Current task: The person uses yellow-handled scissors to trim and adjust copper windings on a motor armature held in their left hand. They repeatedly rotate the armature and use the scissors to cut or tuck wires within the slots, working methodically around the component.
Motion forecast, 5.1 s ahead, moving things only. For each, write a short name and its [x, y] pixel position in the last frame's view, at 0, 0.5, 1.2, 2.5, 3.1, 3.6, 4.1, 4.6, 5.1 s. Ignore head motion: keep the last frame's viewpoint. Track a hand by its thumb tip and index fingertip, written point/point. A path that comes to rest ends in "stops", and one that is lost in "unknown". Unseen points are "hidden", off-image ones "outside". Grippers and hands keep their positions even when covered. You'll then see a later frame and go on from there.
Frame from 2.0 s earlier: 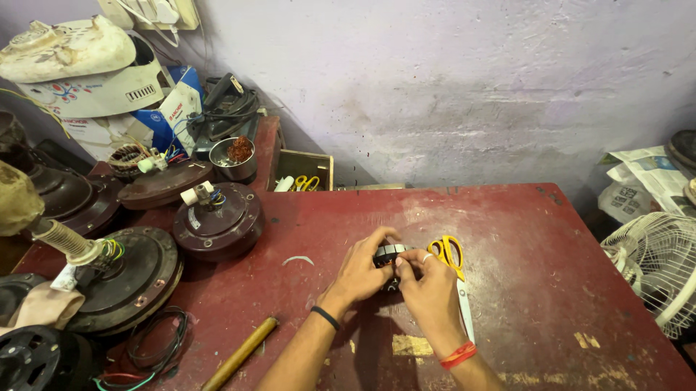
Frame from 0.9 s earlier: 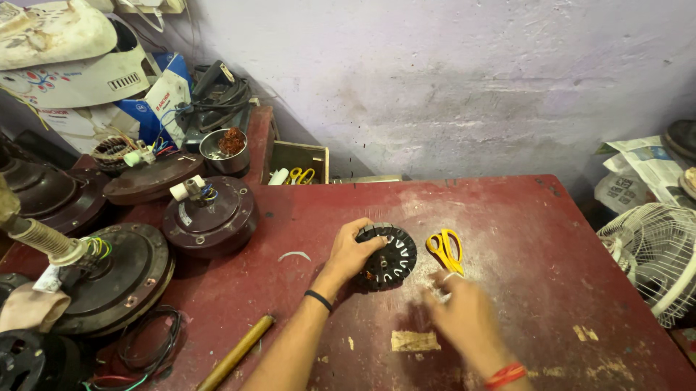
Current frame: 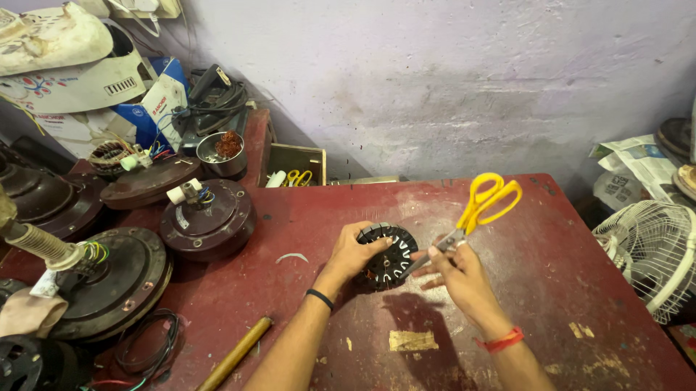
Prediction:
yellow-handled scissors: [462, 229] [449, 204] [397, 183] [442, 265] [415, 286] [417, 290] [413, 297] [454, 278] [462, 259]
left hand: [388, 241]/[386, 238] [389, 245]/[386, 236] [387, 246]/[387, 240] [379, 239]/[380, 223] [379, 241]/[379, 229] [378, 241]/[379, 229] [380, 246]/[380, 233] [382, 243]/[381, 226] [379, 241]/[379, 226]
right hand: [435, 251]/[433, 249] [417, 221]/[417, 215] [391, 215]/[391, 215] [408, 247]/[405, 242] [392, 251]/[390, 247] [396, 255]/[389, 251] [398, 258]/[390, 255] [419, 247]/[410, 248] [423, 240]/[420, 246]

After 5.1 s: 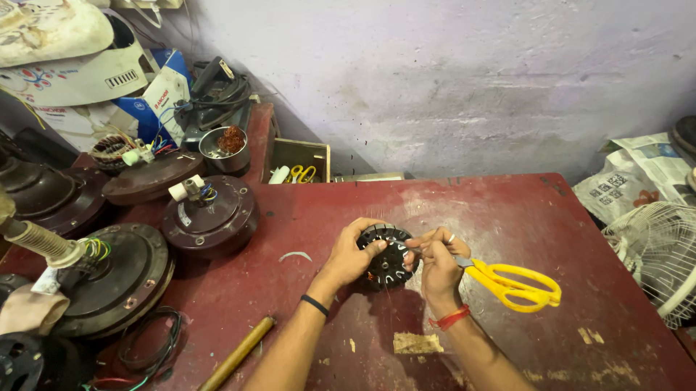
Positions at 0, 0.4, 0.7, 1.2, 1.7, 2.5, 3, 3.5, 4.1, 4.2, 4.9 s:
black round motor armature: [385, 257] [385, 257] [385, 257] [384, 258] [387, 259] [387, 258] [387, 256] [385, 258] [388, 260] [386, 259] [402, 260]
yellow-handled scissors: [471, 265] [468, 257] [469, 256] [467, 249] [465, 262] [430, 202] [489, 261] [455, 279] [463, 298] stops
left hand: [385, 243]/[385, 227] [384, 245]/[384, 231] [385, 244]/[384, 231] [384, 245]/[384, 232] [385, 246]/[384, 234] [385, 248]/[386, 230] [386, 246]/[381, 226] [398, 280]/[380, 283] [431, 336]/[432, 338] [435, 338]/[441, 349] [385, 233]/[393, 255]
right hand: [430, 244]/[427, 250] [431, 244]/[430, 248] [433, 241]/[433, 247] [433, 240]/[434, 248] [426, 246]/[422, 254] [402, 208]/[402, 215] [443, 242]/[440, 250] [446, 301]/[461, 297] [401, 272]/[390, 247] [397, 272]/[388, 252] [407, 247]/[409, 220]

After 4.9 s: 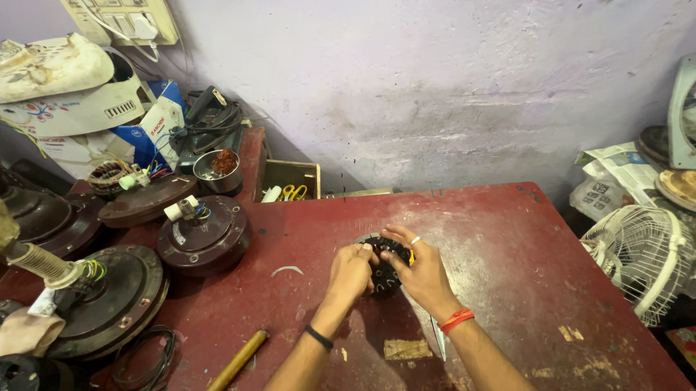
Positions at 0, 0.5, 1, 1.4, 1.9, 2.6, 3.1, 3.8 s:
left hand: [367, 243]/[376, 263] [372, 246]/[371, 258] [366, 246]/[364, 263] [364, 244]/[367, 269] [362, 246]/[371, 271] [365, 280]/[374, 287] [353, 308]/[365, 305] [370, 324]/[379, 320]
right hand: [386, 254]/[387, 229] [384, 250]/[377, 235] [378, 241]/[371, 227] [375, 256]/[372, 231] [374, 254]/[370, 232] [373, 261]/[369, 249] [374, 258]/[371, 245] [377, 258]/[375, 247]

